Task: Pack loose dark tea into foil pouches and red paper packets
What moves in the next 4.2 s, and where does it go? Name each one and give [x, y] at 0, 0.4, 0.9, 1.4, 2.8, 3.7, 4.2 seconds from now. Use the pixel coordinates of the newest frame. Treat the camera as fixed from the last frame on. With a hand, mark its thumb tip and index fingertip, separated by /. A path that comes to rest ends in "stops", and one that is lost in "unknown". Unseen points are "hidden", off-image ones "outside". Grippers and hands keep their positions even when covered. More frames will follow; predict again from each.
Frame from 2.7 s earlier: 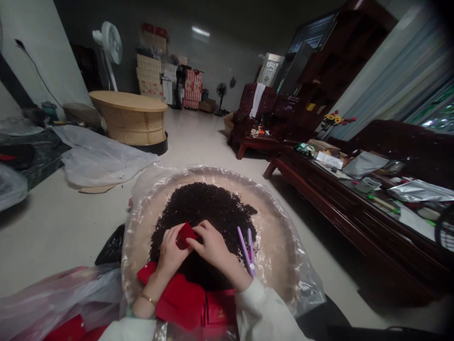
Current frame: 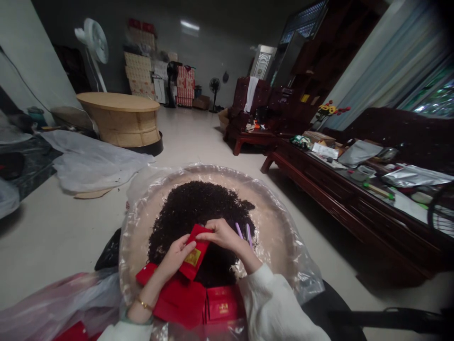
red tea pouch with gold label: [194, 253] [201, 246] [204, 241] [206, 246] [202, 262] [198, 250] [200, 259]
purple heat-sealing iron: [246, 242] [246, 242] [246, 242] [246, 242] [246, 242] [245, 237] [214, 239]
left hand: [199, 243]/[202, 236] [211, 248]/[208, 236] [210, 249]/[207, 229] [210, 262]/[209, 247] [212, 256]/[211, 252] [209, 243]/[208, 239] [213, 253]/[211, 247]
right hand: [194, 236]/[211, 241] [204, 218]/[217, 227] [202, 222]/[209, 229] [203, 219]/[214, 229] [190, 240]/[203, 242] [240, 234]/[240, 221] [215, 246]/[209, 232]

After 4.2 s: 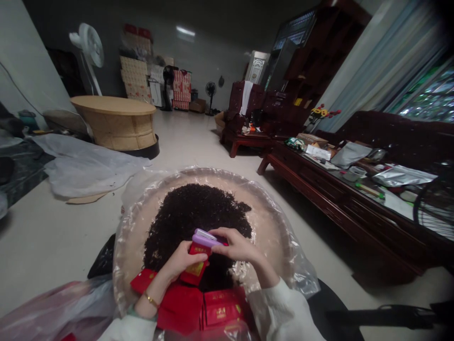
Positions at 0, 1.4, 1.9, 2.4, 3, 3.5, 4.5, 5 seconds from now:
red tea pouch with gold label: [196, 262] [191, 266] [190, 266] [190, 266] [193, 259] [199, 250] [200, 258] [200, 253]
purple heat-sealing iron: [210, 242] [204, 239] [203, 239] [204, 239] [207, 235] [214, 231] [246, 247] [246, 247]
left hand: [210, 256]/[208, 251] [197, 235]/[201, 235] [197, 235]/[201, 235] [196, 235]/[201, 235] [200, 239]/[202, 237] [204, 246]/[203, 241] [208, 255]/[205, 247] [205, 252]/[204, 245]
right hand: [212, 250]/[205, 235] [205, 244]/[198, 236] [205, 244]/[197, 236] [205, 244]/[198, 237] [208, 240]/[201, 232] [215, 235]/[210, 226] [205, 228]/[207, 235] [208, 229]/[208, 233]

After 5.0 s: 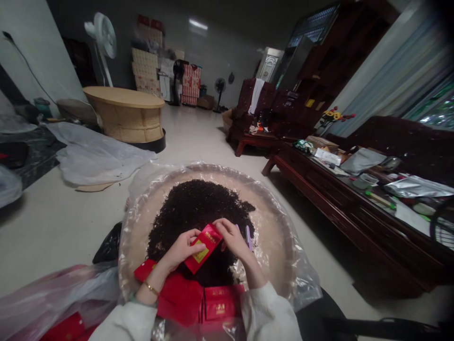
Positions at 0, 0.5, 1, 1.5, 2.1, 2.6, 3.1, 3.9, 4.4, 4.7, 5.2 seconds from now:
red tea pouch with gold label: hidden hidden hidden hidden hidden hidden hidden hidden hidden [172, 292] [193, 241]
left hand: [208, 248]/[206, 241] [173, 222]/[175, 219] [172, 235]/[176, 219] [191, 243]/[187, 216] [193, 251]/[192, 227] [187, 275]/[183, 231] [198, 248]/[198, 223] [190, 224]/[196, 211] [178, 219]/[182, 213] [178, 220]/[183, 215] [193, 231]/[196, 225]
right hand: [212, 225]/[212, 229] [210, 221]/[201, 215] [230, 263]/[226, 227] [223, 247]/[226, 215] [219, 250]/[218, 221] [227, 274]/[219, 233] [209, 253]/[208, 224] [215, 228]/[211, 215] [169, 299]/[178, 282] [169, 299]/[177, 284] [206, 233]/[201, 235]

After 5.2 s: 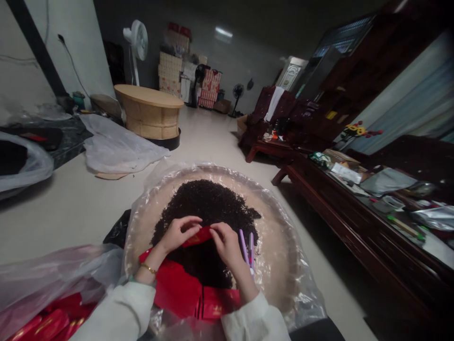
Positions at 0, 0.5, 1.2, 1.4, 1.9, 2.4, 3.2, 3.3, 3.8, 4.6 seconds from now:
red tea pouch with gold label: [197, 237] [199, 235] [203, 237] [206, 230] [206, 227] [202, 239] [198, 242] [196, 241] [172, 220] [169, 219]
left hand: [198, 227]/[201, 222] [200, 226]/[203, 224] [202, 230]/[207, 228] [199, 224]/[202, 225] [200, 225]/[199, 213] [193, 217]/[199, 212] [193, 245]/[204, 230] [192, 244]/[202, 230] [181, 222]/[170, 210] [178, 221]/[165, 210]
right hand: [210, 231]/[205, 232] [213, 229]/[211, 217] [215, 230]/[212, 235] [218, 228]/[215, 234] [216, 226]/[208, 227] [209, 236]/[196, 232] [209, 228]/[190, 232] [208, 229]/[188, 239] [197, 238]/[213, 207] [175, 229]/[180, 224]

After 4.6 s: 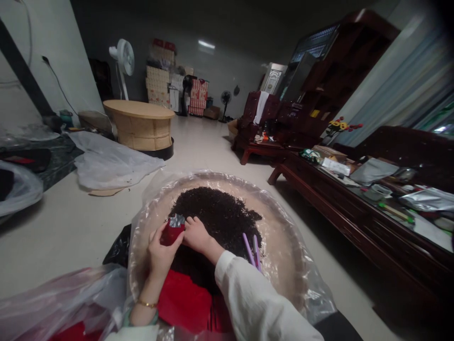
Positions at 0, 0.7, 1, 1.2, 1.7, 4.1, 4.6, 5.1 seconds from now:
red tea pouch with gold label: [172, 231] [185, 235] [189, 237] [191, 238] [192, 238] [170, 232] [177, 233] [185, 235]
handful of dark tea leaves: hidden [219, 222] [222, 223] [221, 223] [210, 227] hidden hidden hidden
left hand: [181, 232]/[168, 222] [192, 237]/[183, 224] [195, 240]/[188, 226] [196, 241]/[190, 227] [196, 242]/[191, 228] [178, 229]/[165, 222] [186, 232]/[175, 223] [191, 237]/[183, 225]
right hand: [179, 241]/[183, 236] [220, 207]/[217, 214] [234, 208]/[221, 207] [237, 209]/[219, 206] [231, 206]/[206, 205] [195, 247]/[200, 241] [194, 236]/[199, 232] [230, 205]/[224, 210]

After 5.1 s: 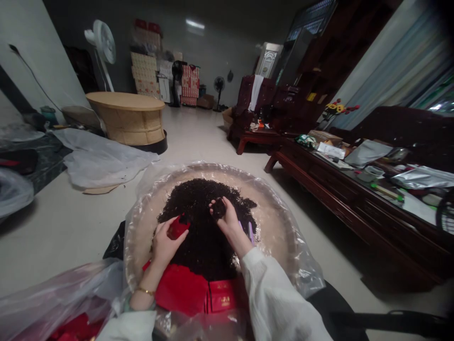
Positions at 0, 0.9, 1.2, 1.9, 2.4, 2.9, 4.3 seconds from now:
red tea pouch with gold label: [179, 227] [182, 229] [183, 231] [191, 237] [189, 250] [191, 250] [200, 241]
handful of dark tea leaves: [219, 209] [189, 219] hidden hidden hidden hidden hidden
left hand: [184, 228]/[177, 218] [187, 232]/[178, 219] [190, 236]/[182, 220] [199, 249]/[196, 227] [196, 263]/[201, 240] [197, 262]/[200, 236] [200, 255]/[201, 237]
right hand: [222, 195]/[217, 200] [195, 210]/[188, 211] [188, 226]/[189, 231] [193, 236]/[193, 237] [195, 259]/[193, 246] [197, 236]/[206, 229] [192, 219]/[207, 227]

